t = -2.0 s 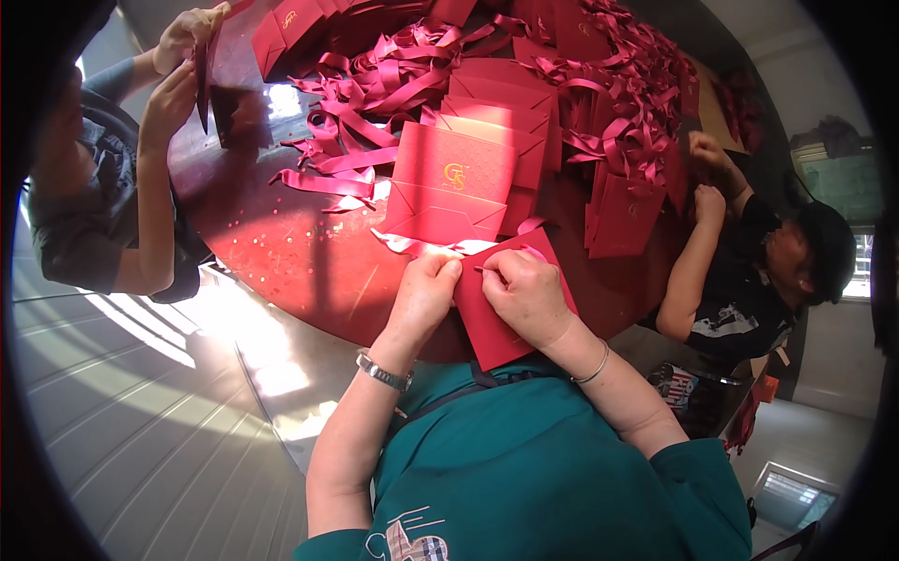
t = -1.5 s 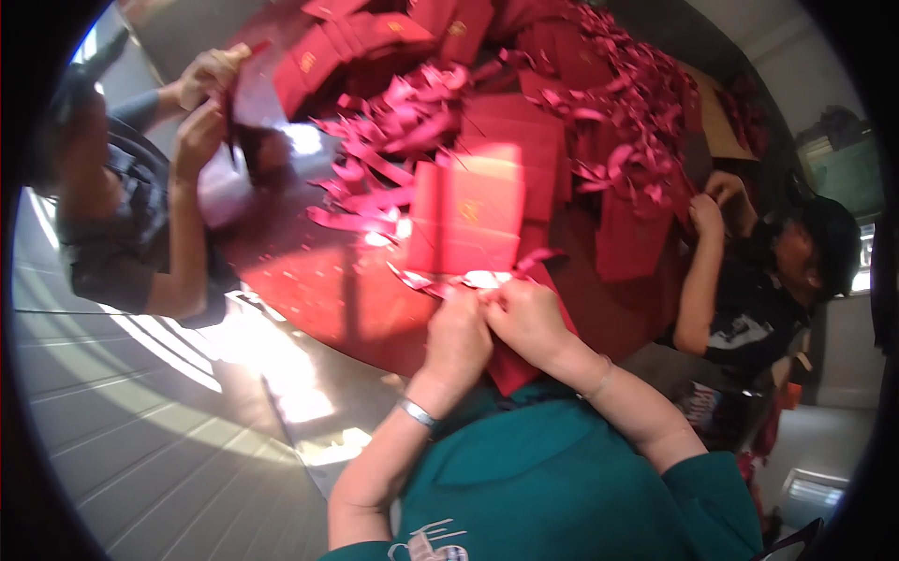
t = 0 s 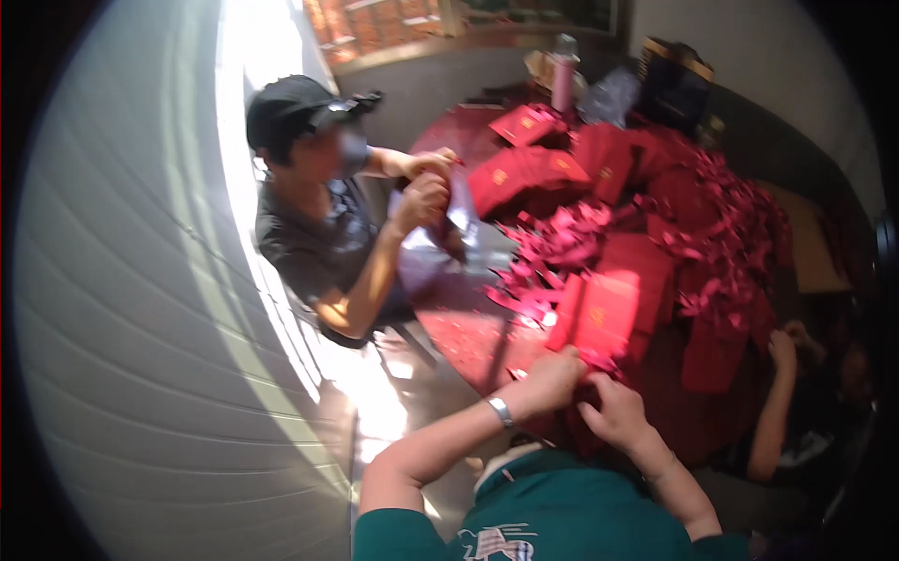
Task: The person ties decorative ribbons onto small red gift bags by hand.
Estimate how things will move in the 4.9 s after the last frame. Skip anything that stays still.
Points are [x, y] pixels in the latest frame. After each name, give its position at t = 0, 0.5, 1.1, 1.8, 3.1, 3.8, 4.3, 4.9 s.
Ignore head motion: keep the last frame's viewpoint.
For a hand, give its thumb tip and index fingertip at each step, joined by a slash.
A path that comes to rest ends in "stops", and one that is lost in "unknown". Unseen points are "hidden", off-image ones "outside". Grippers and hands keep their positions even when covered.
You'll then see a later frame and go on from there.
red gift bag with gold logo: [587, 418] [581, 411] [602, 414] [605, 419] [615, 412] [612, 404] [613, 406] [698, 372]
crimson satin ribbon: [598, 365] [597, 355] [580, 365] [603, 374] [618, 367] [617, 358] [604, 372] [698, 336]
left hand: [565, 385]/[577, 377] [566, 376]/[570, 373] [558, 335]/[572, 298] [592, 380]/[604, 361] [606, 373]/[609, 371] [606, 373]/[598, 364] [586, 377]/[572, 364] [596, 376]/[592, 357]
right hand: [583, 405]/[587, 381] [582, 381]/[589, 378] [596, 384]/[602, 381] [610, 369]/[624, 364] [633, 332]/[637, 344] [631, 389]/[632, 380] [646, 396]/[644, 384] [730, 372]/[736, 361]

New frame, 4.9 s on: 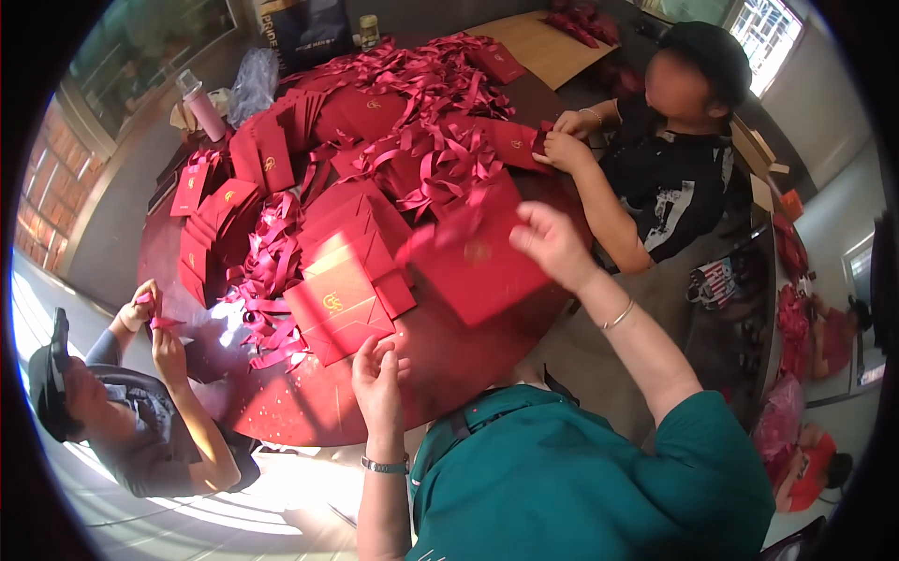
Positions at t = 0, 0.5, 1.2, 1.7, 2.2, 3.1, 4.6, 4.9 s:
red gift bag with gold logo: [480, 259] [490, 245] [499, 244] stops
crimson satin ribbon: [452, 229] [471, 215] [482, 217] stops
red gift bag with gold logo: [337, 309] [337, 309] [338, 318] [365, 338] [371, 334] [405, 403] [428, 388] [430, 391]
crimson satin ribbon: hidden hidden hidden hidden hidden [305, 368] [387, 341] [387, 344]
left hand: [389, 353]/[376, 337] [392, 379]/[389, 366] [334, 352]/[299, 346] [366, 379]/[342, 372] [383, 349]/[363, 329] [393, 365]/[386, 371] [393, 361]/[390, 348] [393, 361]/[391, 348]
right hand: [511, 233]/[509, 217] [508, 226]/[507, 214] [515, 250]/[502, 229] [395, 308]/[369, 287] [394, 327]/[377, 322] [307, 371]/[309, 365] [403, 347]/[400, 340] [398, 349]/[392, 340]

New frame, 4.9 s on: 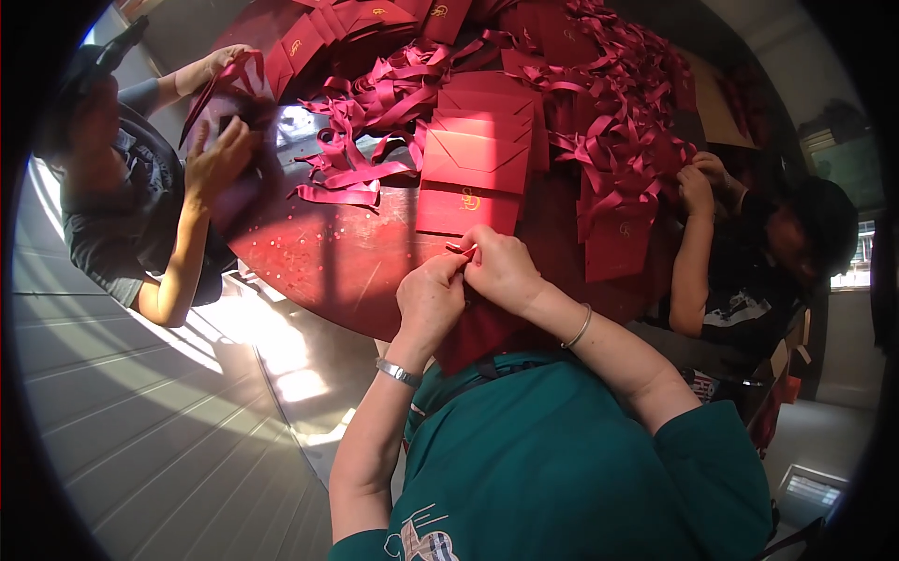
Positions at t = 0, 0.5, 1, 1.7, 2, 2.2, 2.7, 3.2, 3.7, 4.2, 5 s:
red gift bag with gold logo: [478, 325] [466, 326] [464, 320] stops
crimson satin ribbon: [459, 251] [471, 255] [454, 257] [461, 256] [460, 257] [456, 261] [503, 265] [490, 299] [502, 300] [485, 275] [458, 259]
left hand: [457, 272]/[461, 258] [460, 268]/[462, 269] [415, 232]/[420, 238] [405, 282]/[403, 269] [421, 302]/[423, 287] [414, 305]/[413, 292] [412, 294]/[406, 290] [418, 293]/[412, 287] [423, 288]/[423, 285] [419, 290]/[421, 282] [419, 293]/[427, 291]
right hand: [467, 263]/[466, 250] [474, 283]/[477, 260] [477, 293]/[482, 264] [480, 289]/[481, 258] [467, 236]/[468, 223] [468, 230]/[468, 225] [567, 258]/[575, 246] [501, 373]/[480, 355] [484, 377]/[483, 370] [459, 343]/[455, 321] [452, 301]/[455, 298]

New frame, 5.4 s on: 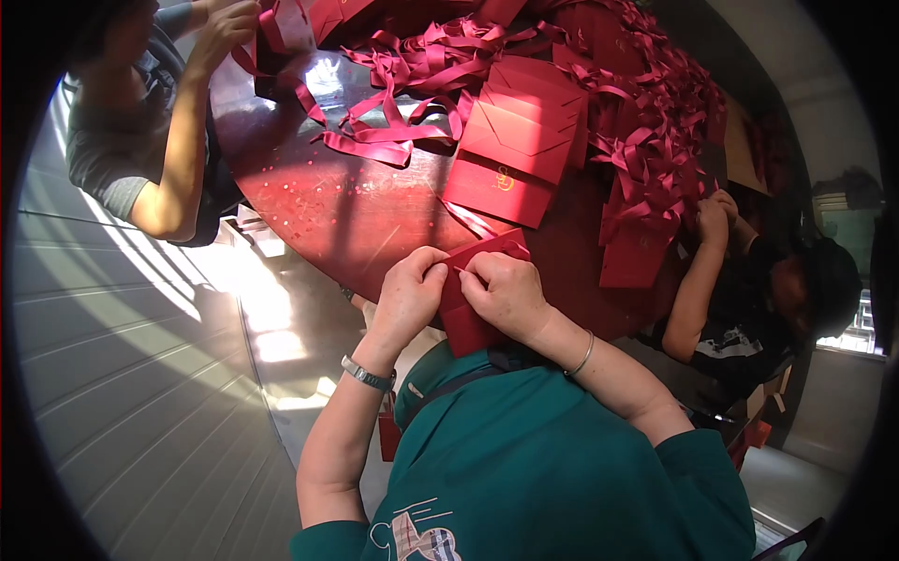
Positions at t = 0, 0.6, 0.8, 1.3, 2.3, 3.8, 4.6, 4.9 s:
red gift bag with gold logo: [480, 295] [488, 291] [501, 286] [491, 294] stops
left hand: [441, 266]/[445, 262] [438, 258]/[446, 256] [445, 255]/[454, 257] [444, 261]/[456, 264] [460, 274]/[470, 272] [456, 274]/[459, 265] [462, 278]/[471, 275] [464, 282]/[470, 277]
right hand: [466, 274]/[475, 278] [464, 273]/[472, 278] [471, 269]/[478, 271] [478, 266]/[482, 269] [476, 278]/[480, 279] [478, 271]/[482, 275] [484, 279]/[487, 282] [483, 279]/[488, 284]

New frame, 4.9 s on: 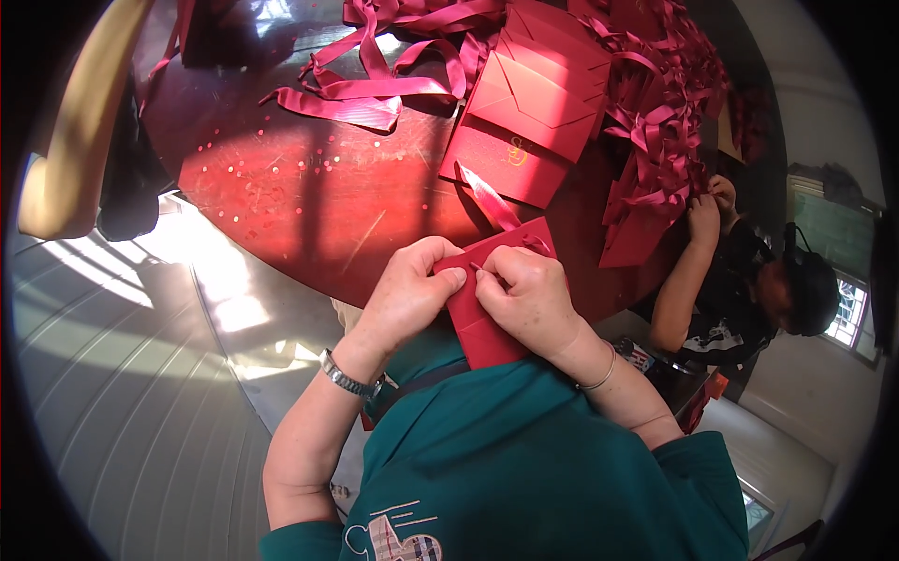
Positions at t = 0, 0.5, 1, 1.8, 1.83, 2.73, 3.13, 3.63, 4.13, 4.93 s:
red gift bag with gold logo: [499, 296] [501, 300] [497, 294] [501, 299] [503, 299] [532, 308] [529, 288] [503, 285] [490, 283] [492, 300]
crimson satin ribbon: [506, 220] [494, 219] [502, 221] [494, 212] [494, 270] [521, 310] [513, 272] [508, 231] [477, 233] [487, 240]
left hand: [464, 273]/[469, 265] [457, 267]/[460, 252] [460, 269]/[466, 254] [462, 260]/[465, 240] [460, 260]/[462, 239] [484, 275]/[488, 272] [481, 261]/[484, 254] [474, 248]/[469, 241] [458, 239]/[453, 228] [449, 247]/[442, 235]
right hand: [486, 270]/[492, 276] [480, 261]/[488, 261] [488, 263]/[496, 266] [491, 250]/[501, 241] [497, 245]/[506, 235] [495, 262]/[500, 257] [507, 195]/[509, 189] [494, 295]/[508, 282] [491, 261]/[490, 245] [503, 302]/[490, 289]

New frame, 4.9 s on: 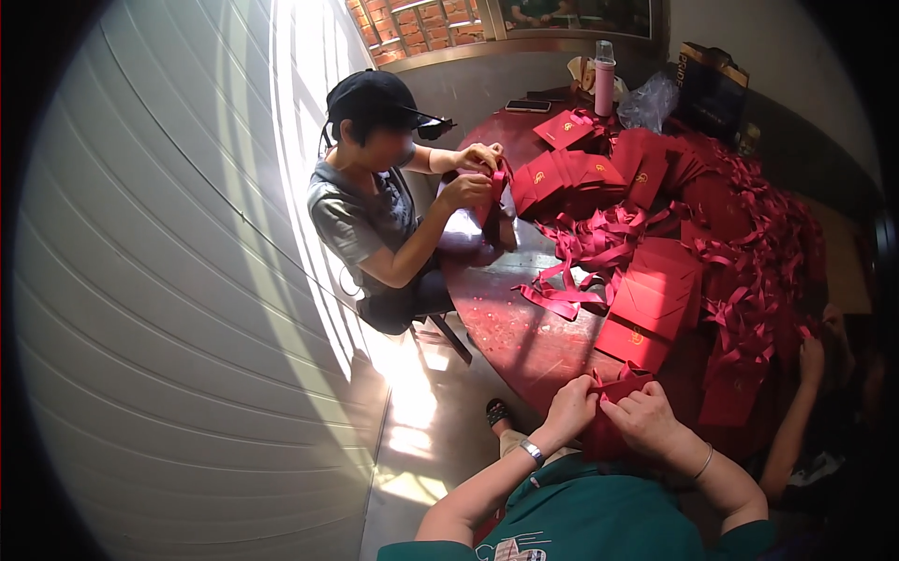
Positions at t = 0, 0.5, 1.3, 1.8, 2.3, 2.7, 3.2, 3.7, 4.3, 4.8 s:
red gift bag with gold logo: [612, 425] [642, 436] [647, 423] [646, 424] [644, 421] [632, 417] [624, 420] [624, 417] [622, 420] [624, 427]
crimson satin ribbon: [615, 384] [635, 411] [640, 390] [641, 383] [636, 383] [635, 380] [632, 387] [636, 380] [635, 382] [635, 373]
left hand: [595, 392]/[593, 386] [627, 405]/[627, 401] [625, 407]/[630, 401] [617, 406]/[621, 401] [618, 398]/[619, 393] [613, 386]/[624, 368] [613, 391]/[613, 387] [621, 387]/[620, 380] [619, 391]/[617, 386] [626, 398]/[624, 396]
right hand: [617, 419]/[609, 406] [635, 399]/[647, 399] [648, 365]/[650, 366] [651, 355]/[657, 359] [651, 380]/[654, 387] [660, 366]/[657, 376] [650, 371]/[648, 380] stops

